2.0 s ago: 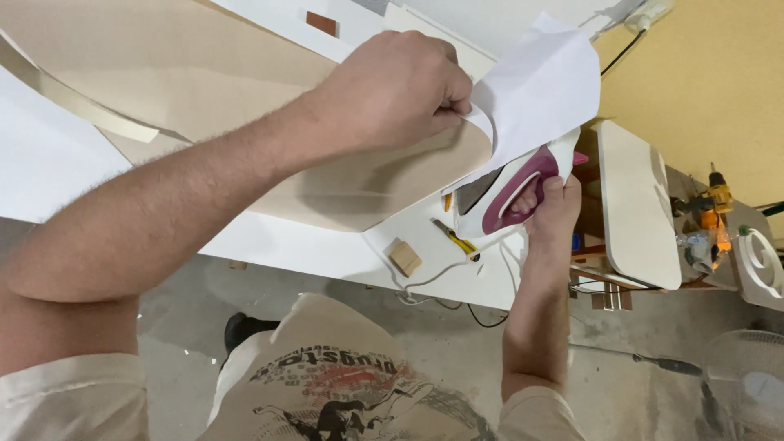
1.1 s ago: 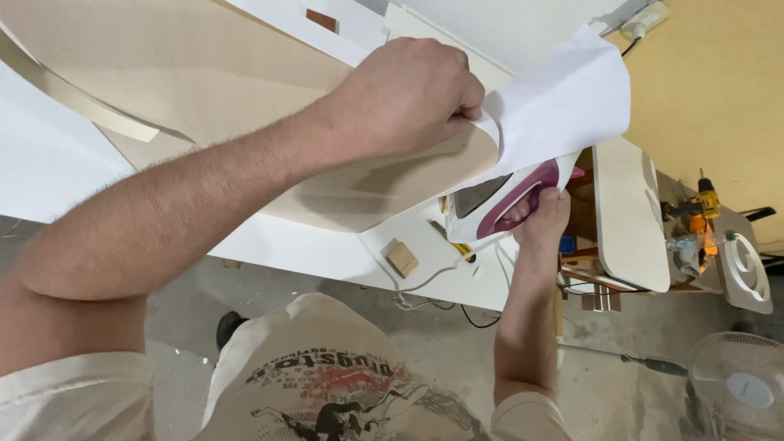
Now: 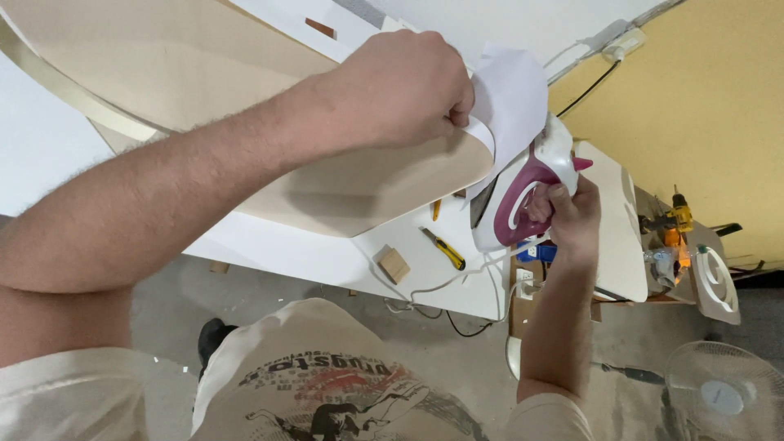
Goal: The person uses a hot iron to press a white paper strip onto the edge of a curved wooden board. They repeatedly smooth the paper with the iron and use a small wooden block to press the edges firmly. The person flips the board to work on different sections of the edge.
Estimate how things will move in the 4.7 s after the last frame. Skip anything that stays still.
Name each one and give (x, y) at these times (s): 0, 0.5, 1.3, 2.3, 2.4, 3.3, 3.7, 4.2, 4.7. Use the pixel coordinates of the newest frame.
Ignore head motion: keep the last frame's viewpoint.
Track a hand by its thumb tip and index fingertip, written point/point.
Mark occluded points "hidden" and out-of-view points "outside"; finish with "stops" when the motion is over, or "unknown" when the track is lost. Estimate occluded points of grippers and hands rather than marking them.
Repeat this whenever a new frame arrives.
white and purple clothes iron: (524, 196) (537, 176) (550, 167) (544, 177) (543, 176) (551, 165) (554, 159) (557, 158) (543, 176)
white paper sheet: (512, 100) (493, 94) (482, 91) (517, 99) (514, 99) (484, 112) (478, 114) (468, 120) (508, 106)
curved wooden board: (233, 96) (221, 100) (224, 104) (231, 111) (230, 112) (232, 108) (226, 101) stops
long white edge banding strip: (282, 22) (278, 24) (290, 29) (310, 39) (308, 39) (302, 33) (290, 23) (272, 19) (269, 23)
left hand: (437, 116)/(452, 130) (437, 113)/(436, 127) (424, 113)/(437, 126) (421, 113)/(425, 128) (420, 113)/(422, 126) (422, 113)/(437, 129) (412, 107)/(420, 126) (409, 104)/(415, 121) (407, 108)/(410, 124)
right hand: (554, 176)/(546, 210) (560, 173)/(566, 181) (575, 166)/(581, 173) (566, 170)/(561, 197) (567, 169)/(566, 193) (579, 162)/(585, 171) (581, 153)/(596, 169) (586, 151)/(598, 161) (564, 166)/(562, 192)

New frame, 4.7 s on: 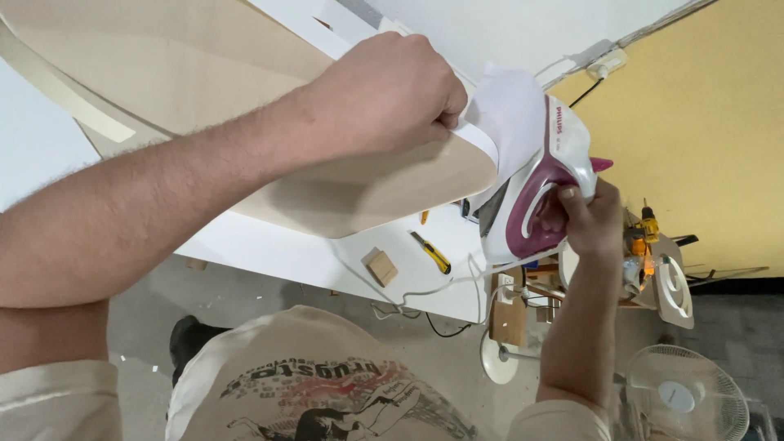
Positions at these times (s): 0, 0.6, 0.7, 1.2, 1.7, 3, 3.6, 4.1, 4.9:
white and purple clothes iron: (539, 190) (535, 191) (545, 185) (560, 171) (546, 177) (559, 161) (548, 164) (547, 168) (489, 221)
white paper sheet: (508, 120) (508, 121) (494, 113) (472, 135) (494, 111) (455, 136) (457, 133) (498, 105) (554, 139)
curved wooden board: (233, 100) (234, 97) (234, 98) (234, 95) (227, 96) (198, 80) (206, 78) (212, 74) (250, 162)
long white edge banding strip: (288, 25) (285, 21) (284, 21) (285, 20) (277, 16) outside outside outside outside
left hand: (421, 120)/(422, 135) (423, 120)/(422, 134) (425, 120)/(428, 134) (422, 117)/(423, 132) (420, 119)/(423, 131) (398, 108)/(407, 118) (398, 107)/(398, 122) (404, 105)/(408, 112) (400, 108)/(405, 116)
right hand: (560, 182)/(555, 205) (561, 186)/(553, 207) (562, 180)/(569, 196) (586, 161)/(602, 169) (566, 179)/(568, 186) (573, 142)/(596, 155) (569, 149)/(590, 162) (564, 163)/(566, 185) (527, 194)/(518, 219)

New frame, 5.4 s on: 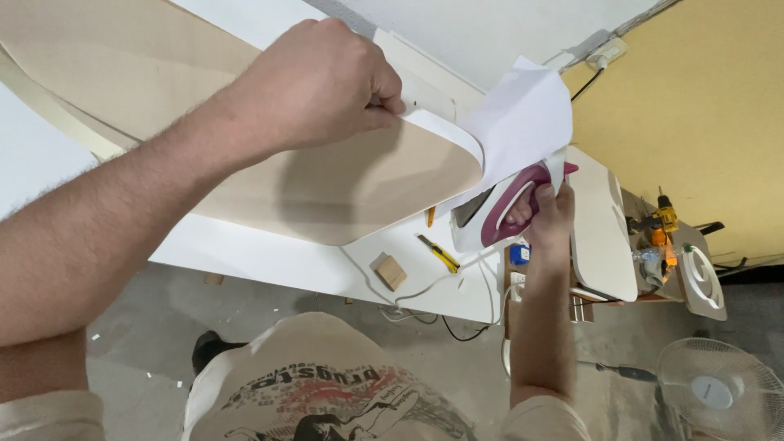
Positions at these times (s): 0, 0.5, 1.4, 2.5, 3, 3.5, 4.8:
white and purple clothes iron: (508, 206) (533, 165) (535, 147) (526, 148) (528, 149) (530, 166) (432, 221)
white paper sheet: (521, 123) (452, 105) (434, 138) (432, 143) (432, 145) (457, 103) hidden
curved wooden board: (251, 178) (250, 181) (237, 191) (233, 197) (233, 201) (253, 177) (297, 140)
long white edge banding strip: (227, 22) (229, 24) (207, 22) (201, 24) (201, 26) (205, 15) (313, 80)
left hand: (381, 113)/(383, 120) (385, 115)/(389, 121) (380, 115)/(383, 123) (381, 118)/(383, 126) (377, 120)/(377, 126) (380, 117)/(381, 120) (298, 88)/(275, 83)
right hand: (536, 192)/(532, 212) (550, 159)/(574, 177) (535, 125)/(580, 139) (534, 127)/(581, 138) (536, 131)/(583, 145) (553, 170)/(565, 186) (431, 232)/(437, 231)

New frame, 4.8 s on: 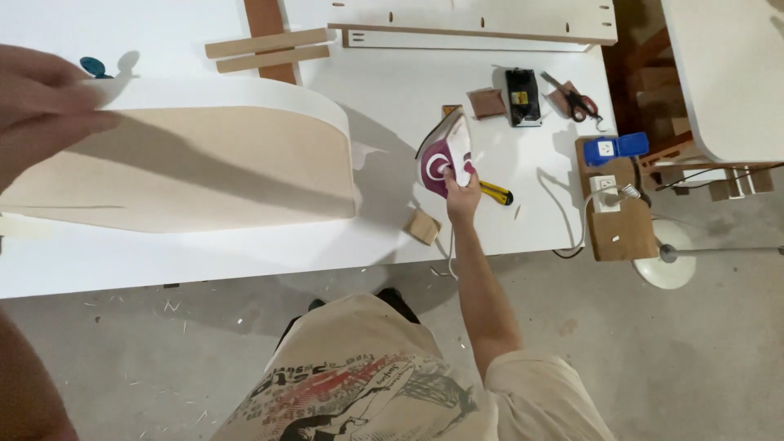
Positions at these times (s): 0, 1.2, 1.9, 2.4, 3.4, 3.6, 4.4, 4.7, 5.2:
white and purple clothes iron: (443, 157) (435, 174) stops
small wooden block: (423, 227) (368, 165) (366, 139) (320, 105) (350, 176) (347, 140) (217, 109) (296, 111) (350, 168)
curved wooden board: (159, 165) (149, 193) (83, 211) (62, 211) (98, 207) (95, 210) (63, 247) (72, 243) (82, 210)
long white edge banding strip: (135, 92) (132, 116) (126, 128) (119, 119) (123, 127) (123, 136) outside outside (123, 122)
left hand: (113, 113)/(92, 119) (126, 130)/(104, 120) (125, 141)/(117, 131) (112, 129)/(105, 134) (119, 143)/(108, 138) (116, 154)/(104, 150) (131, 150)/(128, 162) (133, 145)/(125, 150) (122, 137)/(115, 134)
right hand: (447, 169)/(458, 163) (371, 194)/(369, 139) (366, 180)/(360, 93) (338, 164)/(320, 59) (353, 191)/(348, 133) (355, 175)/(343, 108) (244, 165)/(244, 76) (313, 166)/(303, 68) (351, 188)/(356, 126)

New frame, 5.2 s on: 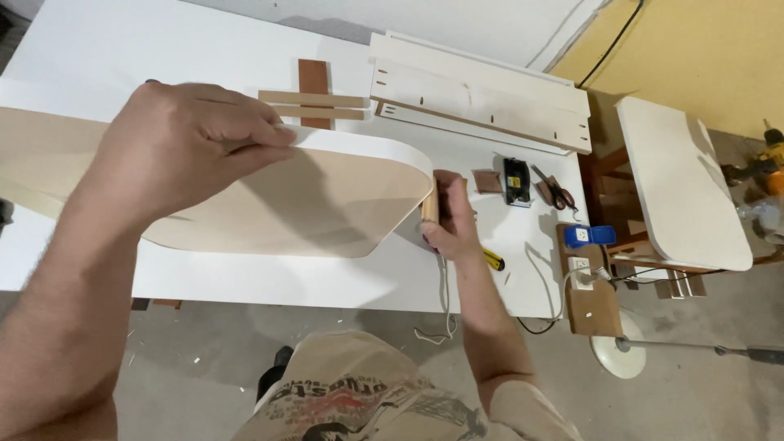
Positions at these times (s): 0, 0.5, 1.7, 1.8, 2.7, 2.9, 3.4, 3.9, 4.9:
small wooden block: (431, 206) (419, 143) (388, 275) stops
white paper sheet: hidden hidden hidden hidden (503, 65) (392, 92) (338, 142) (326, 160) (198, 162)
curved wooden board: (239, 198) (214, 211) (292, 171) (293, 172) (212, 197) (207, 196) (194, 206) (186, 222) (168, 224)
long white edge banding strip: (294, 138) (119, 111) (302, 114) (307, 118) (112, 93) (114, 88) (105, 92) (96, 123) (9, 108)
left hand: (287, 149)/(285, 146) (298, 145)/(297, 146) (294, 119)/(288, 113) (296, 127)/(289, 120) (297, 139)/(296, 128) (293, 139)/(287, 127) (258, 136)/(261, 144) (91, 138)/(90, 121) outside
right hand: (424, 223)/(428, 176) (404, 184)/(410, 120) (374, 275)/(385, 256) (379, 252)/(382, 236) (491, 118)/(515, 76) (476, 147)/(464, 99) (397, 165)/(389, 148) (380, 168)/(375, 158) (229, 157)/(225, 163)

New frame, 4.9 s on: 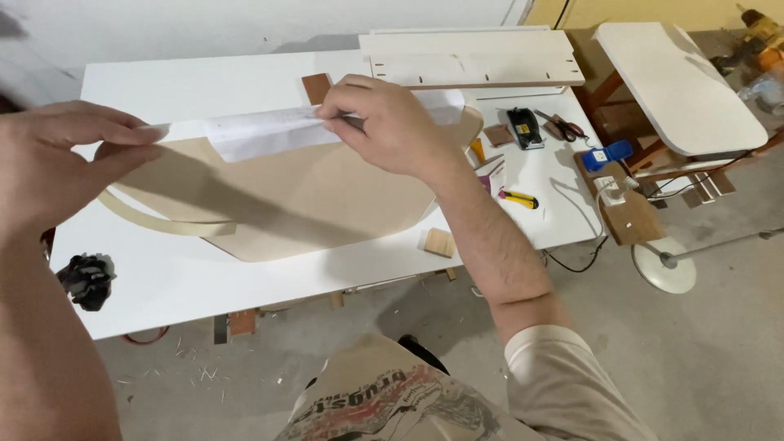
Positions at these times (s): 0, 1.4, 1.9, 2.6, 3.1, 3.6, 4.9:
white and purple clothes iron: (489, 176) (482, 177) (478, 149) (464, 52) (454, 49) (416, 54) (413, 53)
white paper sheet: (312, 129) (374, 101) (377, 97) (369, 106) (328, 111) (311, 117) (304, 117)
curved wooden board: (294, 190) (339, 169) (303, 170) (288, 183) (281, 180) (268, 182) (268, 183)
long white edge banding strip: (169, 131) (256, 103) (195, 102) (195, 108) (177, 222) stops
left hand: (158, 141)/(152, 130) (307, 105)/(303, 102) (320, 100)/(322, 100) (322, 108)/(320, 108) (247, 119)/(249, 113) (237, 123)/(244, 118) (237, 124)/(219, 126)
right hand: (333, 119)/(332, 124) (487, 188)/(492, 189) unknown

